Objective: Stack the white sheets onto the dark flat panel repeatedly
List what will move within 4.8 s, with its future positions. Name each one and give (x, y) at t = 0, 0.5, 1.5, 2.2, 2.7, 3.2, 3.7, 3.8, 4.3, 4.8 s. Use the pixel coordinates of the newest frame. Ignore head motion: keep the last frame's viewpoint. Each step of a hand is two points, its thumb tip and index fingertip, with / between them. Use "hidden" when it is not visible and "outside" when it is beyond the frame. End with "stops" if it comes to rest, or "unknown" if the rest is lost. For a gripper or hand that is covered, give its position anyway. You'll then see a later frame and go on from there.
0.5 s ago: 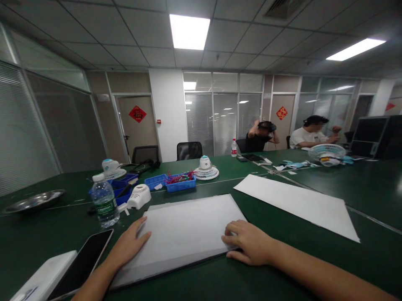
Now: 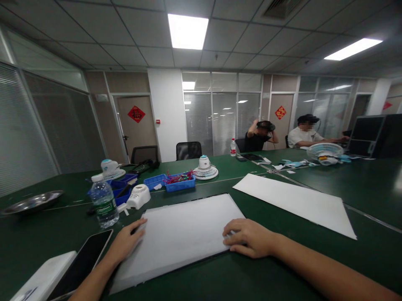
opaque white sheet: (295, 200) (295, 200) (295, 200) (295, 200) (295, 200) (295, 200) (295, 200) (295, 200) (296, 200) (236, 206)
translucent white sheet: hidden hidden (256, 201) (192, 232) (184, 233) (186, 233) (183, 233) (184, 232) (179, 239) (179, 239)
left hand: (143, 229)/(146, 220) (148, 231)/(150, 221) (151, 231)/(153, 223) (153, 231)/(151, 220) (156, 246)/(156, 224) (143, 286)/(157, 235) (141, 283)/(154, 235) (146, 275)/(155, 233) (149, 229)/(149, 221) (146, 230)/(146, 225)
right hand: (234, 252)/(224, 248) (238, 251)/(225, 237) (246, 205)/(249, 210) (235, 222)/(233, 213) (231, 244)/(222, 225) (230, 243)/(222, 226) (231, 250)/(220, 228) (232, 251)/(220, 228) (268, 200)/(272, 193) (237, 219)/(237, 221)

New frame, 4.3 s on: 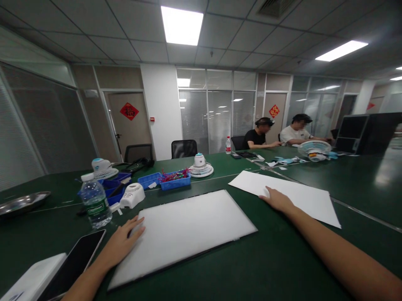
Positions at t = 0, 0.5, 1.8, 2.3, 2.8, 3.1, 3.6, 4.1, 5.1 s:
opaque white sheet: (286, 194) (229, 201) (177, 234) (175, 234) (172, 235) (174, 234) stops
right hand: (260, 195)/(264, 188) (230, 214)/(230, 216) (230, 213)/(231, 203) (229, 217)/(228, 203) (241, 244)/(225, 212) (241, 244)/(224, 213) unknown

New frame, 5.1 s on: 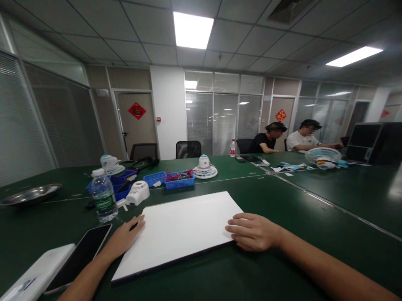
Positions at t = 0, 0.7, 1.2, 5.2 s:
dark flat panel: (183, 233) (187, 229) (192, 225) (258, 195)
opaque white sheet: (183, 230) (189, 219) (194, 217) (271, 194)
left hand: (143, 222)/(143, 217) (145, 231)/(148, 216) (149, 232)/(152, 216) (142, 204)/(141, 208)
right hand: (241, 245)/(230, 243) (247, 225)/(240, 226) (237, 228)/(230, 220) (290, 213)/(275, 202)

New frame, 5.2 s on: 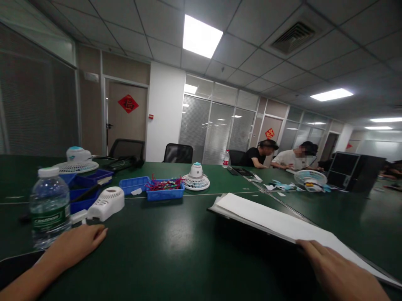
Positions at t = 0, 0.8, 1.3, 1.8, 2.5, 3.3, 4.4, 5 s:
dark flat panel: (283, 236) (285, 223) (227, 249) (183, 268) (160, 275) stops
opaque white sheet: (283, 226) (275, 207) (271, 196) (271, 196) (272, 207) (228, 241) (164, 268) (161, 274)
translucent white sheet: hidden hidden (276, 210) (276, 210) (276, 210) (276, 210) (283, 217) (280, 221)
left hand: (108, 230)/(106, 234) (109, 227)/(106, 232) (114, 229)/(109, 233) (129, 243)/(135, 226) (113, 240)/(118, 228) (108, 238)/(107, 235) (117, 238)/(120, 225) (109, 247)/(114, 237)
right hand: (326, 269)/(300, 244) (297, 203)/(294, 196) unknown

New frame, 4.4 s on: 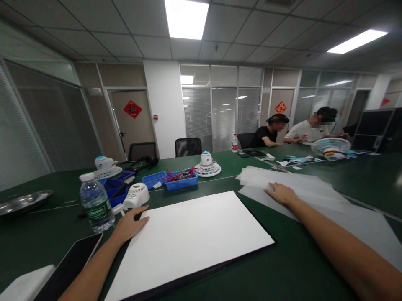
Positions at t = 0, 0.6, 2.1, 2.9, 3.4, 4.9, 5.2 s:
translucent white sheet: (302, 199) (302, 199) (302, 199) (305, 200) (238, 238) (191, 244) (189, 242)
translucent white sheet: (292, 186) (285, 187) (189, 240) (192, 237) (192, 237) hidden hidden
left hand: (147, 217)/(148, 208) (142, 223)/(145, 217) (151, 221)/(152, 214) stops
right hand: (267, 190)/(271, 184) (256, 191)/(256, 190) (229, 209)/(224, 199) (254, 194)/(256, 192) (208, 280)/(209, 267) (214, 300)/(200, 282) (215, 247)/(206, 231)

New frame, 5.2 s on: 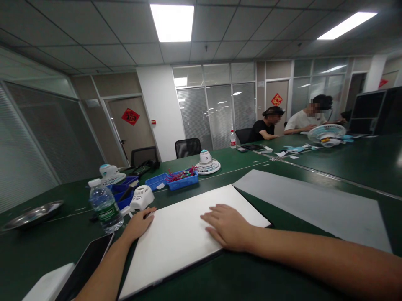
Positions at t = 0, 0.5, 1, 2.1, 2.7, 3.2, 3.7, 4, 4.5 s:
dark flat panel: (191, 232) (191, 232) (191, 232) (191, 232) (191, 232) (191, 232) (188, 236) (191, 226) (190, 208)
translucent white sheet: (315, 204) (307, 198) (302, 201) (196, 229) (187, 232) (187, 232) (182, 226) (185, 205) (170, 189)
left hand: (153, 216)/(156, 209) (157, 215)/(157, 209) (156, 215)/(158, 210) (156, 214)/(156, 208) (155, 214)/(155, 209) (155, 214)/(155, 210) (150, 209)/(154, 211) (147, 212)/(152, 207) (144, 227)/(147, 213)
right hand: (210, 228)/(203, 216) (241, 189)/(246, 185) (238, 192)/(240, 187) (202, 272)/(190, 241) (203, 271)/(189, 253) (202, 270)/(193, 243) (205, 262)/(202, 259) (208, 243)/(203, 242) (200, 215)/(190, 214)

